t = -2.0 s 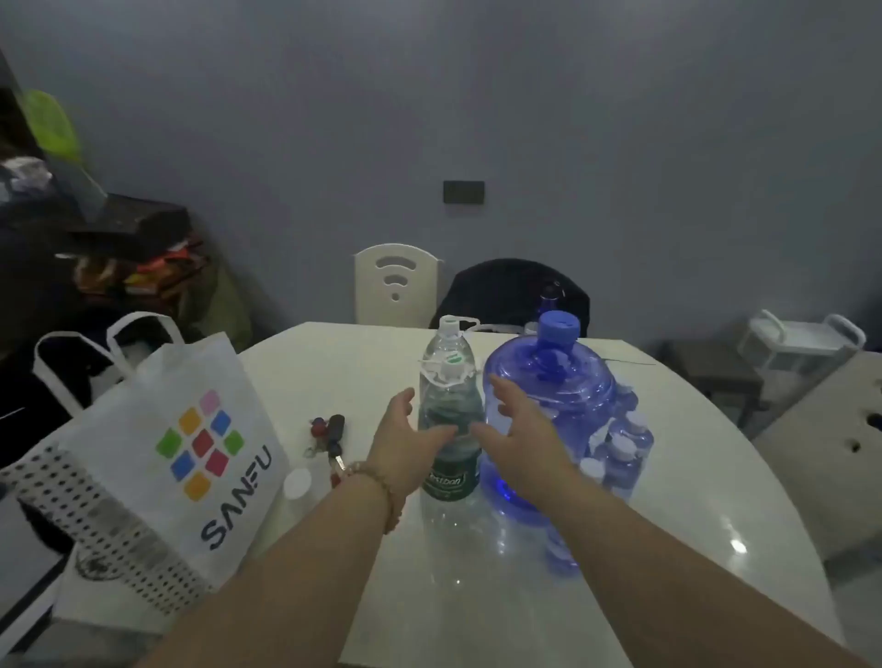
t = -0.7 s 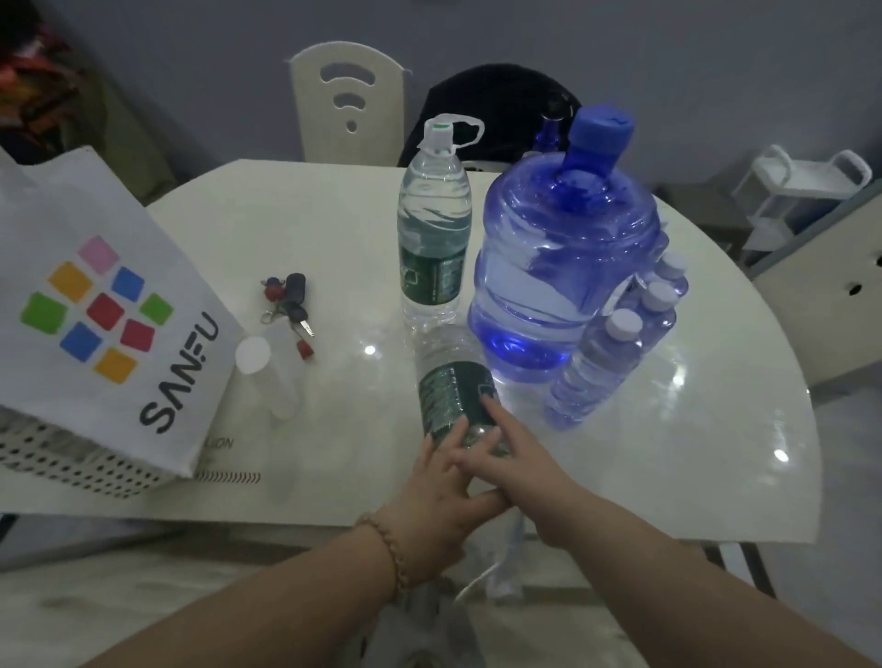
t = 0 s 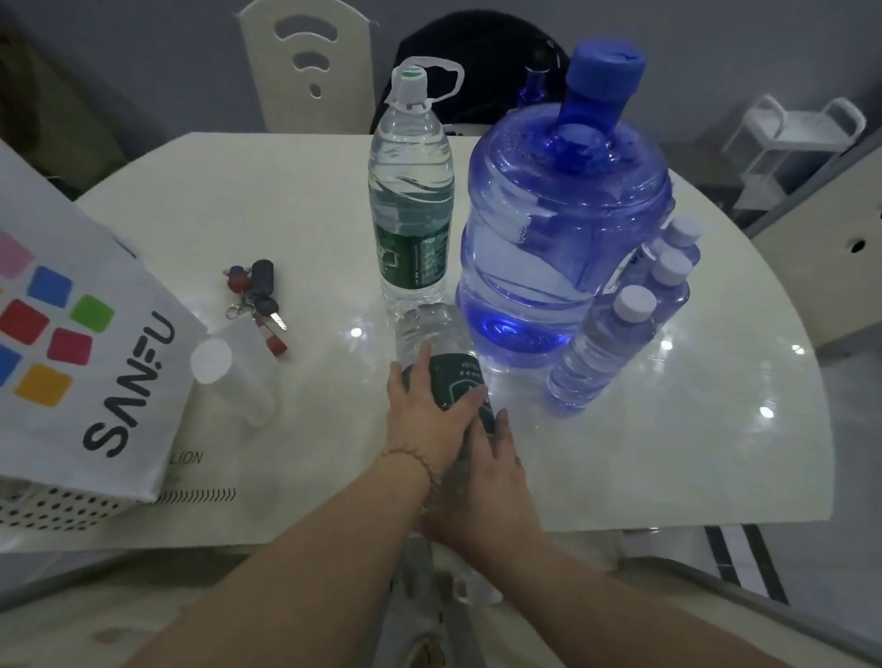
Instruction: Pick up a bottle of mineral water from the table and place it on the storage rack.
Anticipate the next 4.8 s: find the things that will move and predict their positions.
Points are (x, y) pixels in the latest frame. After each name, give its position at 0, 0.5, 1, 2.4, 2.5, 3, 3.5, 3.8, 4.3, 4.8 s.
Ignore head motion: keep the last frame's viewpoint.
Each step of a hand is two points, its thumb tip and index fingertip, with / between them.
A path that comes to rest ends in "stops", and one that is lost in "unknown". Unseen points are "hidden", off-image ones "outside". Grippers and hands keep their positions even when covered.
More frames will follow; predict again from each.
large water bottle with green label: (449, 420) (466, 422) outside outside outside outside outside outside (832, 110) (801, 123)
left hand: (481, 389)/(425, 338) (463, 384)/(398, 354) outside outside outside outside outside outside/(871, 67) (843, 95)/(809, 84) (815, 106)/(785, 96)
right hand: (404, 517)/(464, 398) (454, 536)/(478, 395) outside outside outside outside outside outside (851, 103)/(859, 83) (818, 118)/(823, 102)

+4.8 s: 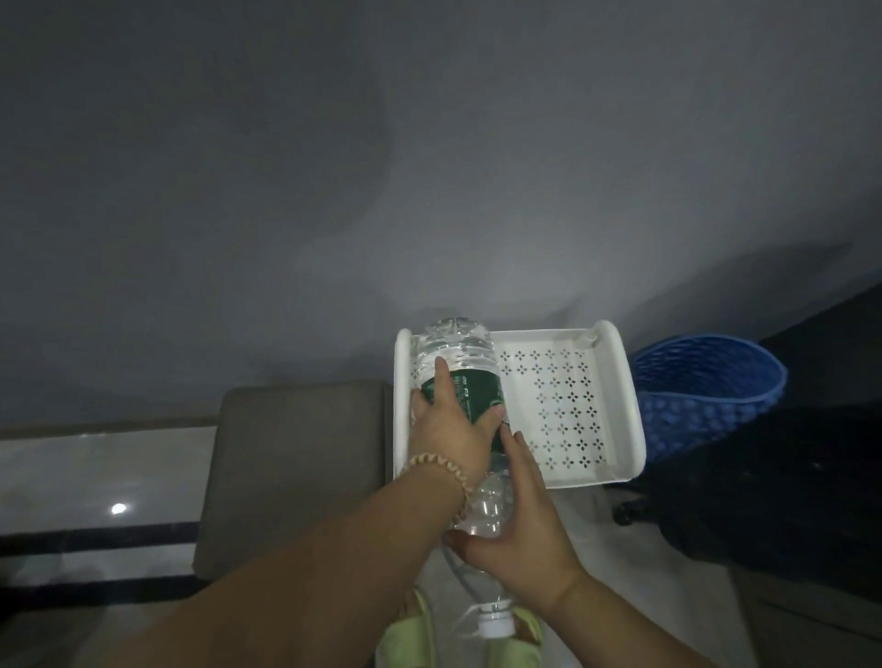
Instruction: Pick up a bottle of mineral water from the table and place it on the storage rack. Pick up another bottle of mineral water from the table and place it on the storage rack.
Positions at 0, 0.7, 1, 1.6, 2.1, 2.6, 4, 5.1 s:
large water bottle with green label: (469, 448) (456, 427) (454, 430) (448, 400) stops
left hand: (500, 404)/(436, 352) (466, 412)/(426, 372) (465, 420)/(424, 378) (455, 647)/(400, 511) unknown
right hand: (437, 541)/(503, 420) (415, 519)/(472, 414) (427, 531)/(485, 418) outside/(510, 537) unknown

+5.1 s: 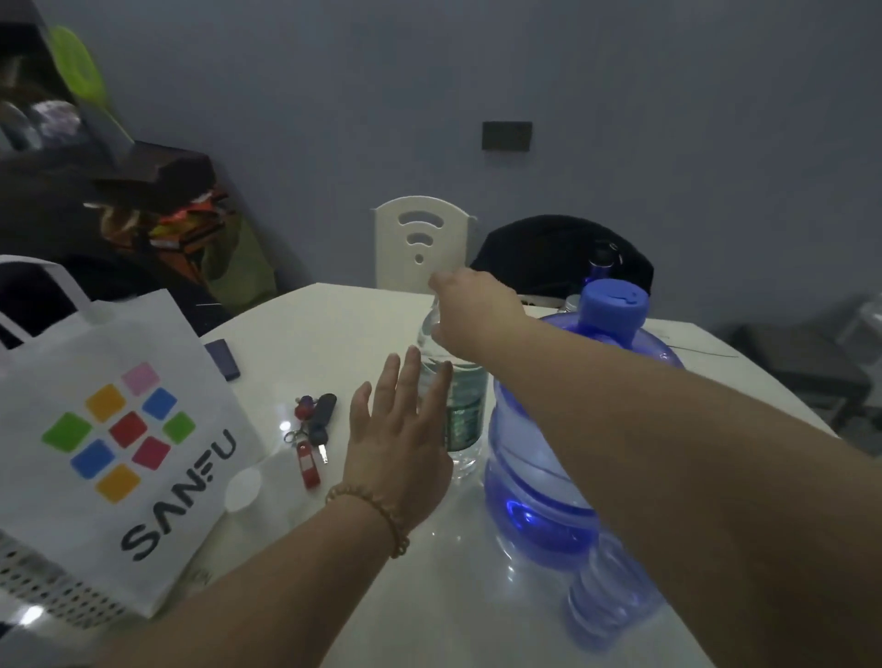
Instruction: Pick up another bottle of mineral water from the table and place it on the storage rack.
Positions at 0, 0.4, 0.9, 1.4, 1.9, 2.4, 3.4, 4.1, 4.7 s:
large water bottle with green label: (455, 386) (426, 448) (450, 556) (444, 556) (439, 569) outside hidden outside outside
left hand: (448, 440)/(443, 356) (421, 399)/(400, 388) (501, 616)/(434, 515) (467, 513)/(416, 475) (482, 536)/(404, 478) outside/(642, 496) unknown
right hand: (445, 316)/(437, 291) (446, 492)/(419, 471) outside outside/(450, 555) outside/(452, 578) outside unknown

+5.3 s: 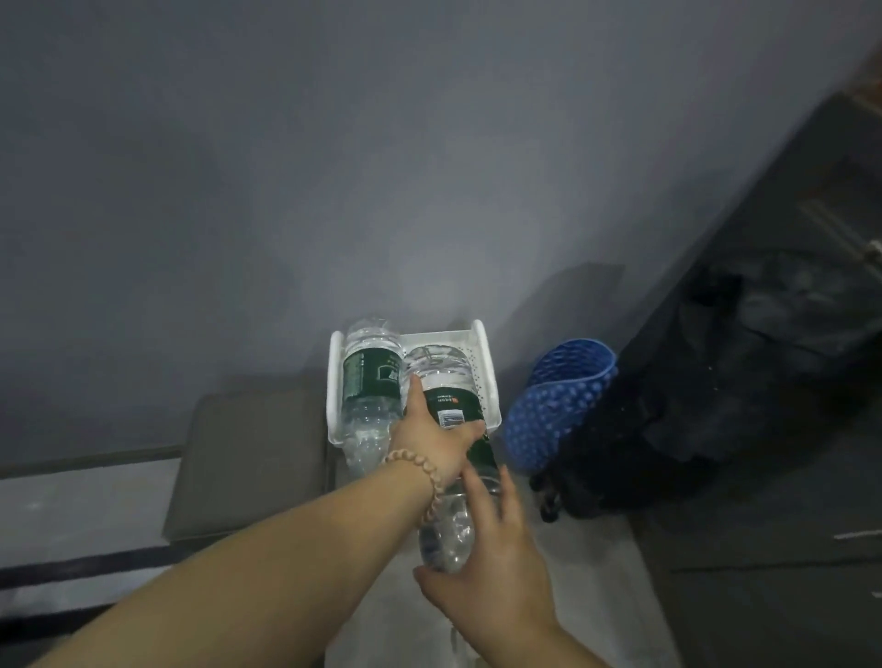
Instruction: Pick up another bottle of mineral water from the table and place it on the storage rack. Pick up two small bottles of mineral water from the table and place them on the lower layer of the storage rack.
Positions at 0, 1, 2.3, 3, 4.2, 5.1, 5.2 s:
large water bottle with green label: (452, 441) (451, 380) (449, 396) stops
left hand: (482, 423)/(411, 370) (446, 369)/(433, 338) (406, 467)/(394, 395) outside unknown
right hand: (414, 574)/(466, 457) (421, 436)/(454, 373) (421, 450)/(450, 382) outside unknown

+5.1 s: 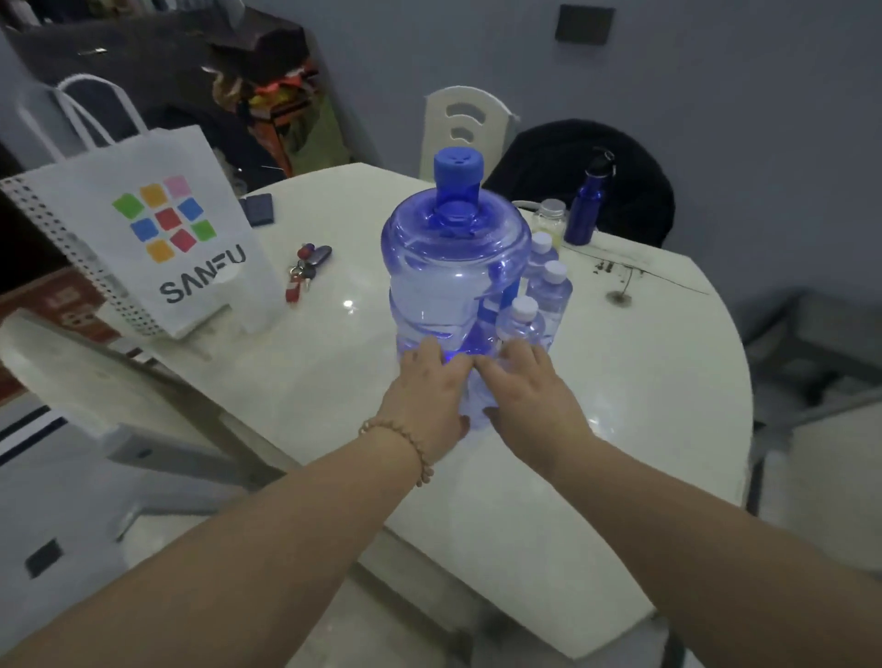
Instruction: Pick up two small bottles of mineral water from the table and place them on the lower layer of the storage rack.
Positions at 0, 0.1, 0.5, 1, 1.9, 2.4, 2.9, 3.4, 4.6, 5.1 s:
small clear water bottle: (430, 379) (445, 403) (458, 459) (464, 471) (558, 499) outside outside outside outside outside
small clear water bottle: (482, 393) (490, 416) (511, 453) (519, 477) (631, 537) outside hidden outside outside outside
left hand: (462, 415)/(463, 368) (471, 438)/(480, 386) (507, 531)/(515, 486) (511, 531)/(501, 489) (596, 587)/(562, 484) outside outside outside outside outside
right hand: (505, 415)/(485, 371) (516, 451)/(499, 400) (557, 532)/(538, 489) (517, 557)/(517, 494) (607, 596)/(611, 516) outside outside outside outside outside

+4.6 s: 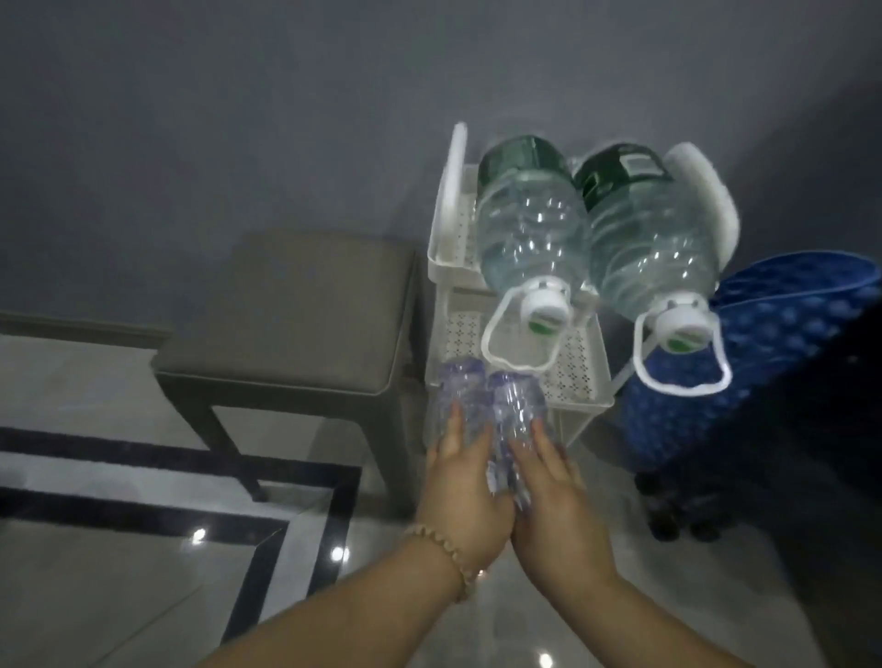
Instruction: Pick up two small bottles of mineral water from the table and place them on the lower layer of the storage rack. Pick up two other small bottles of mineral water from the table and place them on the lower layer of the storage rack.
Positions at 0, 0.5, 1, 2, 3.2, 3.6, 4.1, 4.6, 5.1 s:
small clear water bottle: (462, 410) (481, 340) (463, 331) (466, 341) (466, 345) (466, 345) (466, 345) (466, 345) hidden
small clear water bottle: (518, 420) (516, 354) (500, 351) (502, 347) (509, 359) (509, 359) (509, 359) (509, 359) hidden
left hand: (506, 476)/(494, 402) (497, 361)/(496, 336) (486, 340)/(484, 329) (490, 380)/(501, 345) (488, 418)/(481, 366) (543, 629)/(526, 392) unknown
right hand: (513, 493)/(505, 422) (503, 367)/(505, 338) (506, 342)/(500, 325) (504, 389)/(502, 348) (501, 448)/(507, 385) outside/(606, 486) unknown

